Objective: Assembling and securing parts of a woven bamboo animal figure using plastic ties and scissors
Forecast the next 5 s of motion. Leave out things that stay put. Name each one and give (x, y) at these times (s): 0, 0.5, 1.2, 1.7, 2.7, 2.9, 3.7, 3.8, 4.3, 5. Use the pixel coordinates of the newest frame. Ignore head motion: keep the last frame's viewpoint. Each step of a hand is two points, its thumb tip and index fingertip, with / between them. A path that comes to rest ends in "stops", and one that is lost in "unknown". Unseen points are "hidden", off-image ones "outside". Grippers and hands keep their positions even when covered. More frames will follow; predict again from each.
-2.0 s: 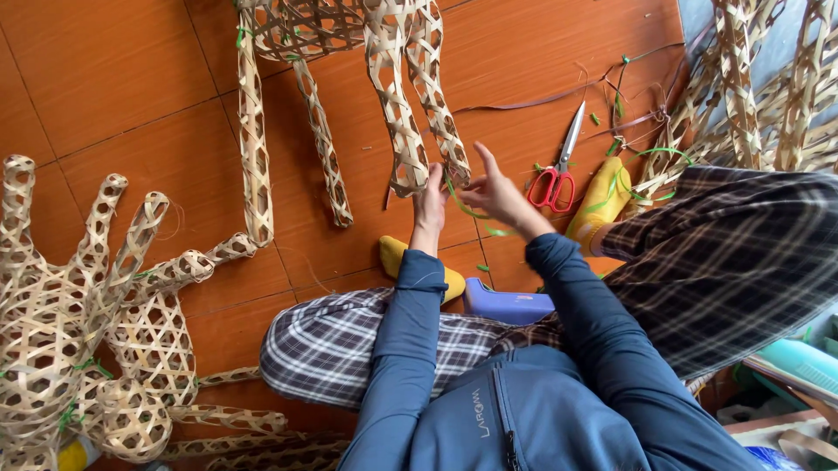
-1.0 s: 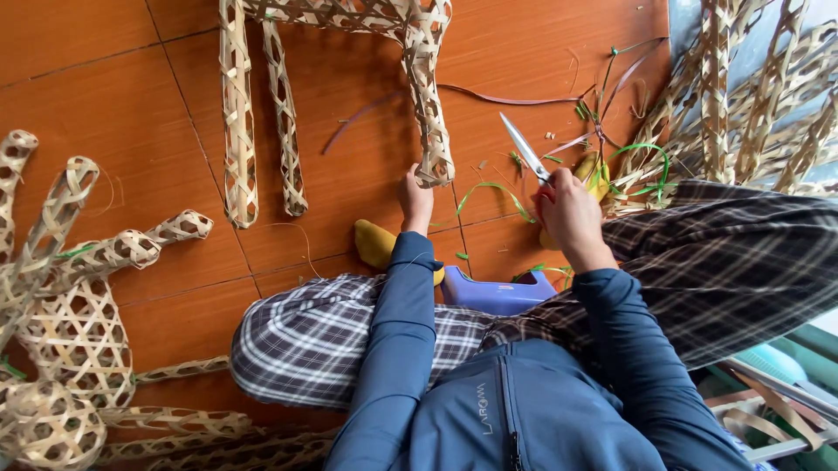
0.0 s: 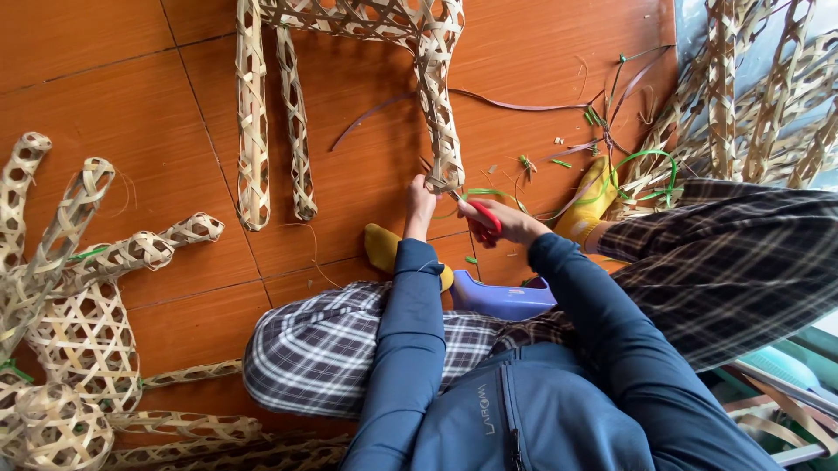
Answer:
woven bamboo horse figure: (347, 21) (367, 21) (367, 21) (253, 92) outside (384, 35) (395, 3) outside (386, 2) (385, 17)
red-handled scissors: (467, 205) (513, 187) (608, 129) (596, 107) stops
left hand: (432, 185)/(438, 183) (437, 215)/(442, 216) (412, 256)/(405, 249) (263, 125)/(252, 123) (361, 161)/(345, 146) (366, 164)/(350, 152) (369, 163)/(357, 156) (370, 166)/(356, 157) (375, 166)/(360, 157) (380, 168)/(365, 158)
right hand: (456, 203)/(464, 221) (505, 193)/(512, 203) (591, 127)/(619, 110) (419, 129)/(426, 121) (485, 130)/(492, 107) (482, 115)/(492, 98) (485, 99)/(498, 79) (484, 102)/(508, 71) (484, 83)/(505, 64) (489, 88)/(509, 67)

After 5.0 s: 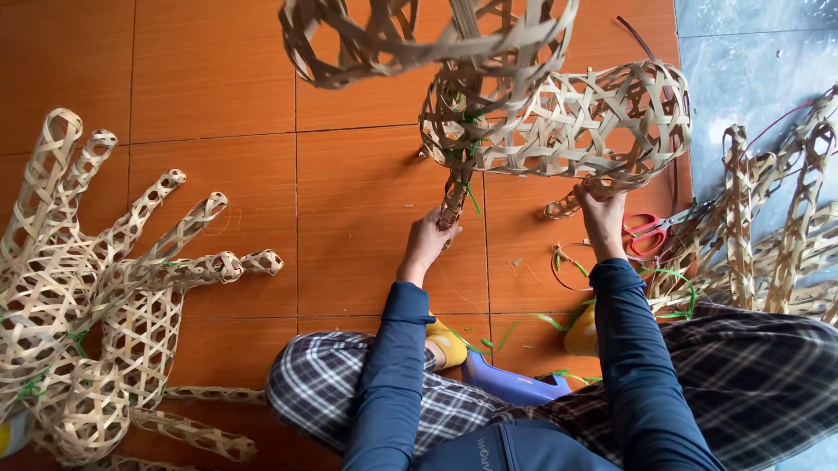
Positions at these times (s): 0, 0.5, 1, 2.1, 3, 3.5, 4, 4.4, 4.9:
woven bamboo horse figure: (530, 120) (533, 126) (507, 144) stops
green plastic tie strip: (530, 317) (530, 317) hidden (504, 242) (474, 241) (433, 271) (435, 277) (437, 290) (438, 286)
left hand: (464, 232)/(452, 221) (458, 234)/(445, 204) (381, 238)/(374, 212) (453, 243)/(456, 248) (474, 247)/(483, 244) (448, 197)/(446, 211) (448, 189)/(444, 208) (449, 192)/(448, 209) (458, 191)/(455, 203)
right hand: (576, 189)/(597, 176) (562, 222)/(594, 209) (520, 339)/(526, 332) (572, 258)/(558, 262) (455, 285)/(455, 297) (434, 297)/(438, 309) stops

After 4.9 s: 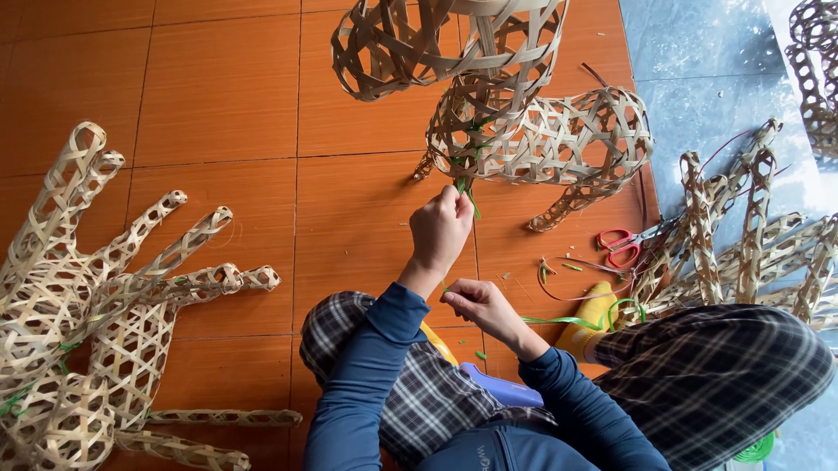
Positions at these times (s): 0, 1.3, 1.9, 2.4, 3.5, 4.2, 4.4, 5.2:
woven bamboo horse figure: (521, 131) (521, 131) (521, 131) (521, 131) (507, 145) stops
green plastic tie strip: (445, 284) (478, 275) (465, 265) (463, 260) (477, 259) stops
right hand: (445, 297)/(447, 308) (474, 250)/(461, 246) (470, 252)/(460, 252) (471, 253)/(461, 250) (479, 224)/(477, 198) (465, 189)/(476, 177) (464, 186)/(477, 181) (467, 189)/(477, 188)

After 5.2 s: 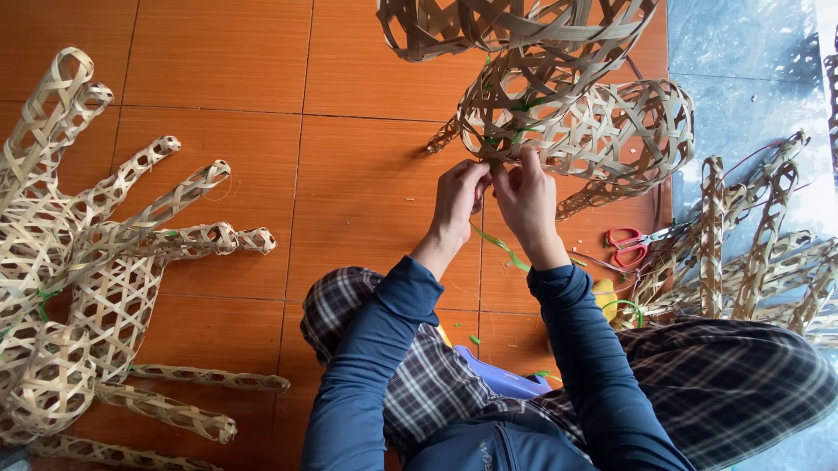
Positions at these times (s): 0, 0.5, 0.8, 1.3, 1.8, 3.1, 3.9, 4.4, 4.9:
woven bamboo horse figure: (557, 118) (553, 119) (553, 120) (553, 119) (556, 124) (574, 123) stops
green plastic tie strip: (498, 245) (498, 248) (502, 244) (487, 201) (508, 274) (510, 280) (508, 287) (569, 261) (570, 285)
left hand: (487, 169)/(489, 182) (489, 165)/(496, 175) (490, 173)/(493, 175) (489, 172)/(485, 178) (497, 166)/(490, 168) (511, 191)/(512, 188) (508, 193)/(506, 193) (496, 201)/(497, 187) (503, 200)/(509, 186)
right hand: (497, 165)/(509, 166) (497, 170)/(511, 169) (498, 178)/(512, 159) (478, 205)/(483, 193) (479, 205)/(485, 198) (524, 211)/(521, 203) (512, 203)/(511, 197) (513, 195)/(516, 205) (512, 200)/(519, 198)

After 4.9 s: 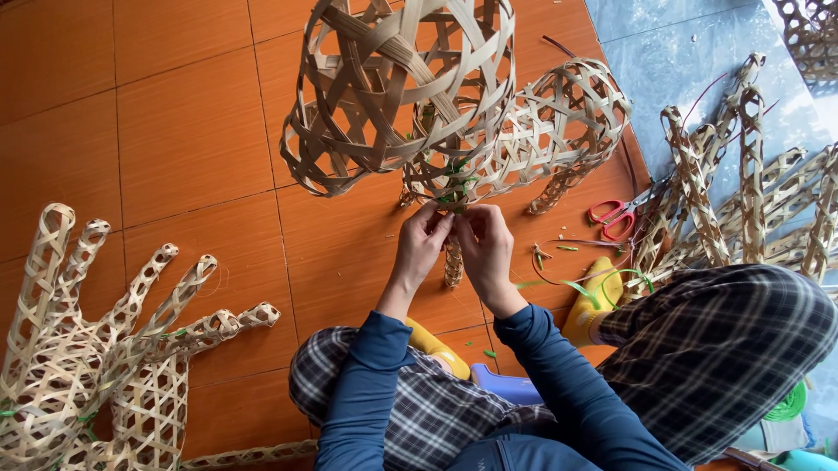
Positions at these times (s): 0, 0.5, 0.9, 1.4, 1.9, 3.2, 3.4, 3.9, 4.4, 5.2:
woven bamboo horse figure: (487, 137) (486, 137) (484, 135) (474, 138) (476, 140) (480, 152) (482, 153) (478, 152) stops
green plastic tie strip: (537, 281) (531, 273) (471, 263) (469, 258) (477, 262) (478, 284) (477, 282) (477, 279) (467, 294) (472, 293)
left hand: (453, 217)/(455, 201) (449, 210)/(447, 203) (446, 203)/(438, 193) (436, 208)/(434, 209) (440, 218)/(444, 227) (443, 219)/(446, 207) (441, 226)/(447, 221) (439, 229)/(427, 222) (435, 242)/(418, 229) (431, 236)/(414, 227)
right hand: (459, 215)/(464, 212) (466, 218)/(465, 213) (473, 214)/(468, 179) (469, 204)/(444, 178) (469, 189)/(475, 249) (470, 209)/(469, 207) (469, 210)/(461, 196) (458, 213)/(451, 206) (458, 211)/(451, 206) (459, 224)/(446, 208)

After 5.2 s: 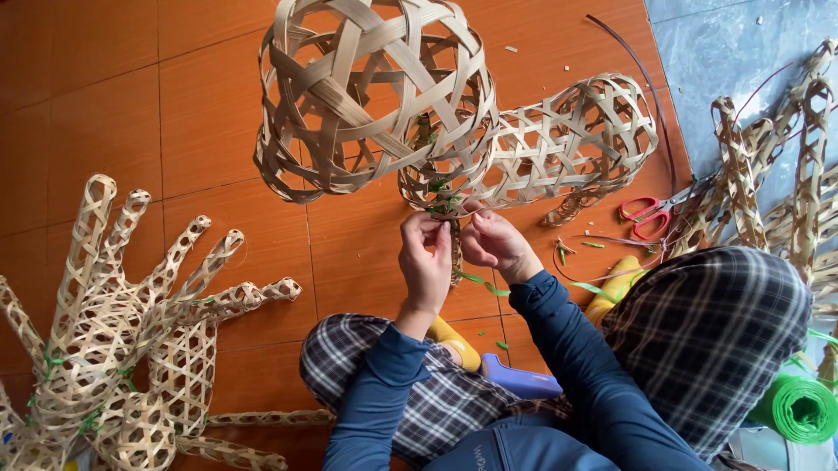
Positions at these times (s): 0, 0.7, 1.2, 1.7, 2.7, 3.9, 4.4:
woven bamboo horse figure: (498, 147) (513, 141) (506, 138) (499, 133) (514, 146) stops
green plastic tie strip: (484, 284) (479, 274) (540, 275) (474, 233) (543, 274) (556, 281) (571, 276)
left hand: (447, 224)/(431, 213) (447, 227)/(428, 216) (467, 227)/(452, 213) (465, 213)/(463, 218) (458, 228)/(450, 216) (467, 229)/(462, 212) (470, 227)/(463, 208)
right hand: (478, 214)/(466, 197) (484, 222)/(481, 200) (458, 255)/(470, 230) (479, 243)/(483, 231) (471, 224)/(472, 222) (466, 224)/(479, 210) (466, 217)/(478, 206)

